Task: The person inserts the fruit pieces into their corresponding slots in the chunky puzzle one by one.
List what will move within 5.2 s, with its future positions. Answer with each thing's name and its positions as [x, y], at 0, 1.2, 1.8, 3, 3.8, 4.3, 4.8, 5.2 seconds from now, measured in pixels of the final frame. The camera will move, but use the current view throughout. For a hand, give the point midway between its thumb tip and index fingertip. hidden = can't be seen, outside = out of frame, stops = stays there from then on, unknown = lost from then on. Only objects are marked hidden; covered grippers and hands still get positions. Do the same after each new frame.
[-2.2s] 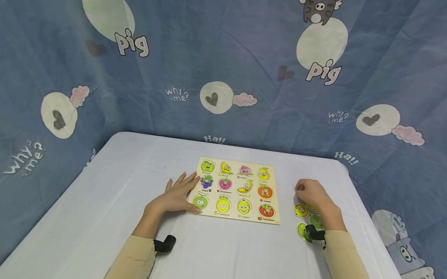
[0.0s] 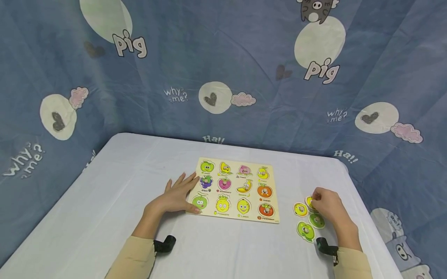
yellow pineapple puzzle piece: [312, 204] [298, 200] [286, 201] [274, 201] [261, 201] [253, 201] [245, 202] [239, 203]
right hand: [305, 201] [290, 198] [279, 199] [266, 199] [255, 199] [247, 199] [239, 200] [232, 201]

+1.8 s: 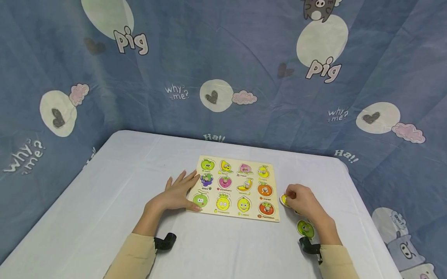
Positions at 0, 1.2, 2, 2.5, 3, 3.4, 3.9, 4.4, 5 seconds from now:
yellow pineapple puzzle piece: [286, 200] [274, 200] [261, 199] [253, 200] [246, 201] [239, 202] [233, 203] [228, 203] [224, 203]
right hand: [279, 198] [267, 198] [255, 198] [247, 198] [239, 198] [232, 200] [227, 200] [222, 200] [217, 200]

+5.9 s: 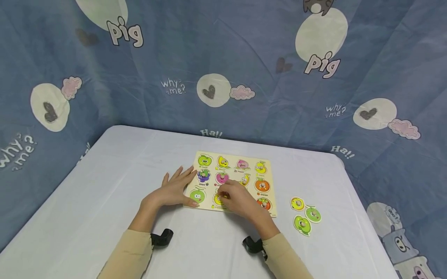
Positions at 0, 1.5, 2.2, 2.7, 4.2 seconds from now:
right hand: [212, 197] [217, 195] [236, 187] [245, 187] [273, 191]

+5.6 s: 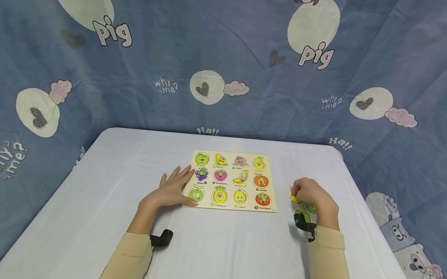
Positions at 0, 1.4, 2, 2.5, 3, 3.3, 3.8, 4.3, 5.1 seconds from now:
yellow lemon puzzle piece: [297, 198] [288, 193] [280, 192] [274, 193] [269, 193] [265, 193] [258, 193] [249, 195] [241, 197]
right hand: [289, 198] [282, 193] [275, 191] [268, 192] [263, 192] [259, 191] [251, 191] [243, 194] [234, 195]

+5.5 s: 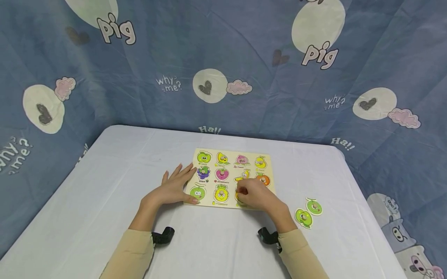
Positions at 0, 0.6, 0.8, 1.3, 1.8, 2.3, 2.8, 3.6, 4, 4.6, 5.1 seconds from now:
right hand: [232, 195] [232, 195] [232, 195] [233, 195] [234, 194] [248, 191] [258, 191] [274, 191] [283, 193] [293, 198] [301, 199]

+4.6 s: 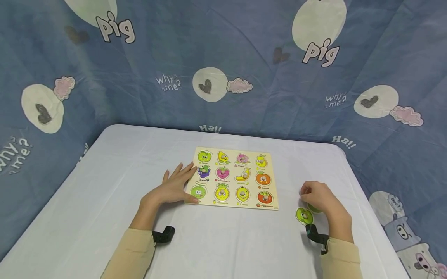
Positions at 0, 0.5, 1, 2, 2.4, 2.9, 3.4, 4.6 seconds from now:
light green melon puzzle piece: [314, 208] [314, 208] [315, 206] [305, 200] [300, 197] [294, 196] [285, 195] [267, 193]
right hand: [294, 196] [302, 198] [307, 204] [299, 199] [294, 196] [287, 195] [278, 195] [262, 191]

